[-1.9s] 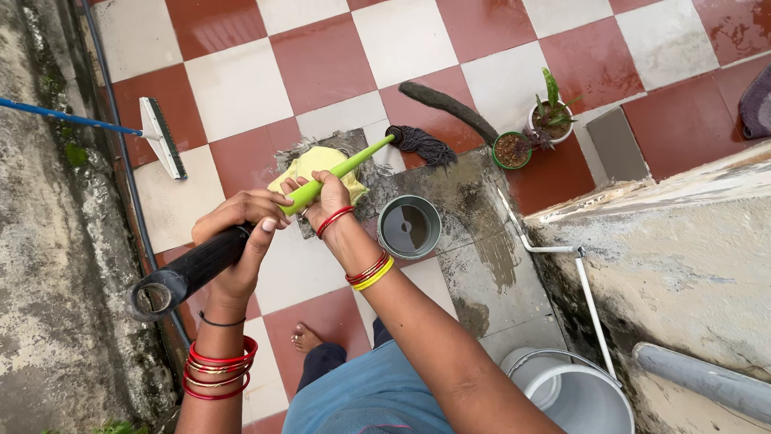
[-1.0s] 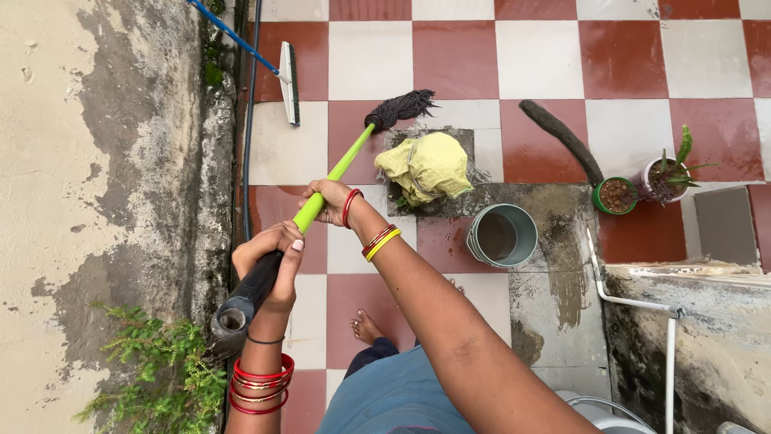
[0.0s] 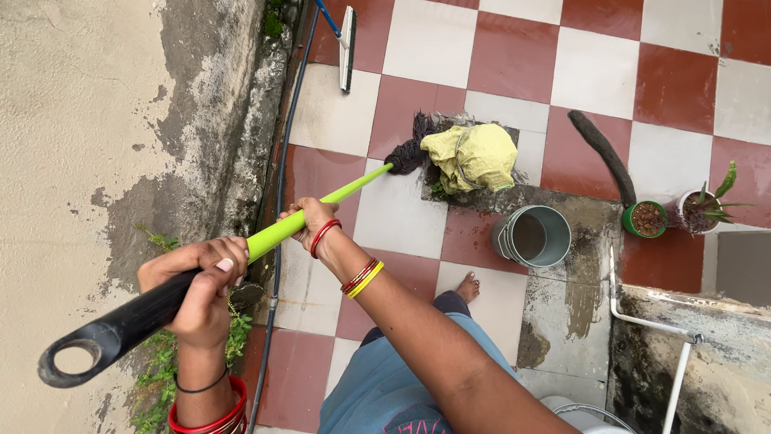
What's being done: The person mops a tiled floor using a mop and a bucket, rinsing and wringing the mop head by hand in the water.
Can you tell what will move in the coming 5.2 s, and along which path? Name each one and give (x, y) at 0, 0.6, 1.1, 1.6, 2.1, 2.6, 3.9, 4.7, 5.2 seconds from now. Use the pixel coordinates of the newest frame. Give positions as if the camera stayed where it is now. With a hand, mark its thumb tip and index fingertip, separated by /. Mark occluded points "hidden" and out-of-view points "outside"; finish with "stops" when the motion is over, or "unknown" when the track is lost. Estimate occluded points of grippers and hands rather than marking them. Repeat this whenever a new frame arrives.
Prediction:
string mop with green handle: (277, 231) (225, 283) (206, 288) (212, 284) (291, 250) (318, 237) (368, 218) (402, 214) (424, 240)
left hand: (218, 272)/(218, 284) (182, 363)/(189, 368) (146, 353)/(150, 368) (100, 361)/(109, 370) (182, 245)/(185, 267) (330, 267)/(319, 236) (265, 236)/(290, 232) (375, 194)/(395, 196) (487, 227)/(495, 232)
right hand: (299, 199)/(302, 205) (224, 269)/(231, 271) (216, 257)/(249, 234) (223, 255)/(225, 264) (312, 236)/(311, 249) (345, 244)/(340, 234) (421, 210)/(411, 217) (464, 209)/(459, 211) (462, 249)/(469, 231)

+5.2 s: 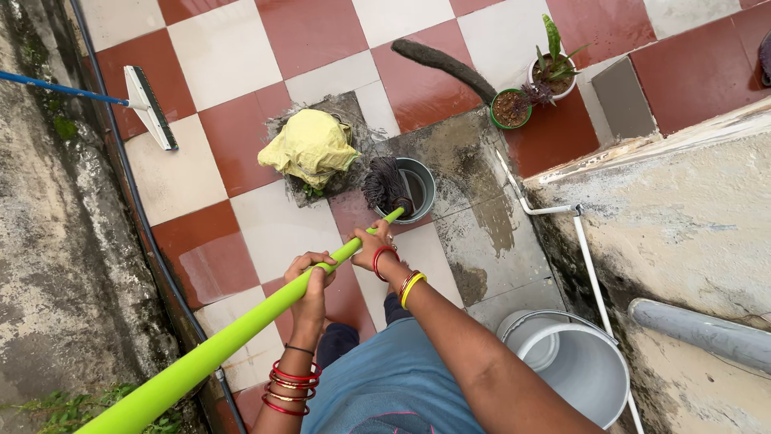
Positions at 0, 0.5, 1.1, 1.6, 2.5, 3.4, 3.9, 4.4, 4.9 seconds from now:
string mop with green handle: (289, 294) (297, 275) (306, 264) (287, 215) (316, 224) (369, 325) (360, 386) (362, 433) outside
small grey-green bucket: (405, 190) (405, 190) (405, 190) (419, 172) (458, 243) (516, 328) (534, 388) outside outside
left hand: (319, 267)/(333, 265) (359, 243)/(362, 239) (251, 271)/(255, 310) (261, 202)/(250, 242) (268, 196)/(254, 224) (327, 343)/(321, 374) (331, 431)/outside outside outside
right hand: (354, 258)/(352, 237) (357, 246)/(362, 236) (345, 249)/(349, 236) (334, 207)/(343, 197) (351, 234)/(356, 227) (389, 313)/(393, 306) (396, 355)/(401, 346) (404, 392)/(407, 382) outside

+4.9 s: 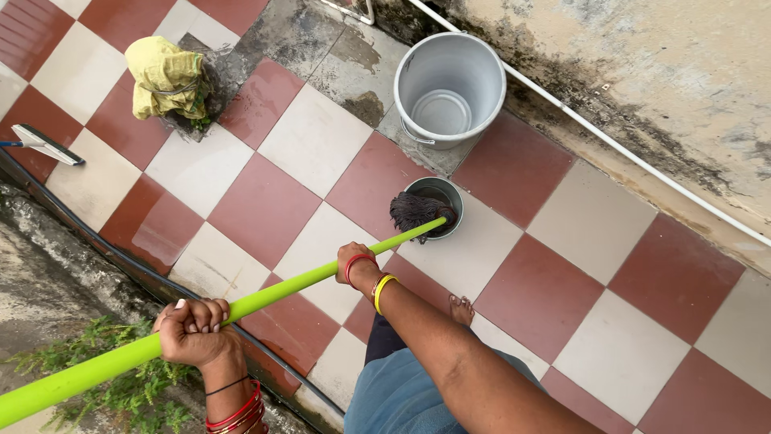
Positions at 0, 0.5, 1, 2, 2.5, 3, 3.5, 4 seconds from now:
string mop with green handle: (272, 293) (369, 301) (394, 296) (444, 263) (472, 233) (442, 256) (447, 288) (444, 269)
small grey-green bucket: (432, 207) (491, 243) (523, 225) stops
left hand: (179, 307)/(188, 331) (327, 305)/(325, 339) (461, 309)/(448, 291) (478, 247)/(483, 250) (456, 219)/(469, 224) (496, 243)/(495, 240) (505, 272)/(500, 268) (524, 258)/(519, 261)
right hand: (346, 274)/(349, 266) (413, 288)/(415, 281) (461, 295)/(462, 291) (536, 254)/(543, 249) (495, 256)/(490, 263) (502, 254)/(493, 262) (505, 255)/(491, 247) (498, 236)/(496, 231)

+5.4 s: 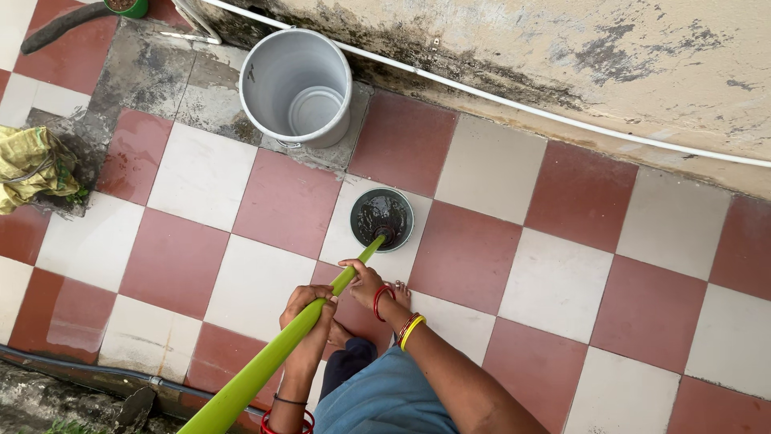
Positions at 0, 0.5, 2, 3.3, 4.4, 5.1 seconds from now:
string mop with green handle: (301, 325) (286, 296) (225, 284) (233, 291) (228, 270) (264, 306)
left hand: (331, 301)/(330, 299) (288, 302)/(287, 282) (260, 254)/(257, 269) (231, 239)/(214, 253) (238, 226)/(220, 243) (268, 291)/(252, 305)
right hand: (349, 290)/(340, 266) (336, 265)/(328, 256) (354, 265)/(351, 257) (358, 221)/(346, 231) (333, 233)/(314, 223) (370, 214)/(318, 194)

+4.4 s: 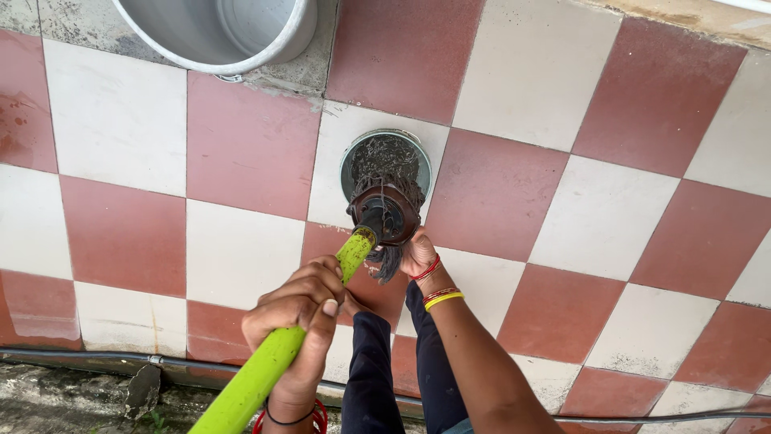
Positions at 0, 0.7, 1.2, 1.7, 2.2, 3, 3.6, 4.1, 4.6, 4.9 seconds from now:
string mop with green handle: (299, 323) (360, 369) (358, 378) (358, 367) (326, 354) (343, 388) (345, 350) (329, 362) (344, 371) (376, 357)
left hand: (335, 297)/(308, 331) (382, 374)/(362, 402) (381, 391)/(357, 415) (387, 371)/(365, 396) (344, 371)/(324, 406) (362, 399)/(337, 429) (369, 339)/(348, 359) (351, 352)/(332, 388) (373, 358)/(350, 381) (398, 360)/(378, 368)
right hand: (416, 225)/(384, 207) (473, 198)/(392, 168) (456, 180)/(426, 158) (418, 173)/(414, 177) (451, 173)/(435, 165) (449, 157)/(418, 150) (418, 142)/(405, 146) (492, 147)/(446, 117) (449, 131)/(454, 98) (420, 143)/(429, 134)

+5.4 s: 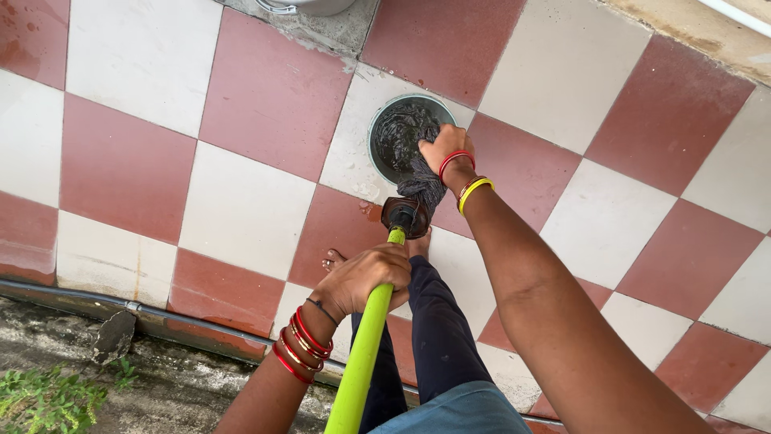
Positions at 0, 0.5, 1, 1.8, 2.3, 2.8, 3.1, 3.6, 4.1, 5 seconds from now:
string mop with green handle: (379, 299) (374, 303) (325, 316) (223, 360) (140, 326) (124, 330) (89, 331) (47, 381) (59, 293) outside
left hand: (398, 300)/(384, 293) (416, 270)/(408, 277) (375, 253)/(369, 260) (261, 333)/(254, 331) (190, 299)/(179, 300) (138, 290)/(111, 298) outside outside outside outside
right hand: (421, 143)/(440, 137) (446, 154)/(440, 161) (373, 218)/(353, 225) (298, 214)/(303, 210) (252, 202)/(260, 205) (213, 189)/(221, 189) (189, 209)/(196, 211) (139, 256)/(163, 254) (132, 192)/(136, 192) (77, 133)/(75, 133)

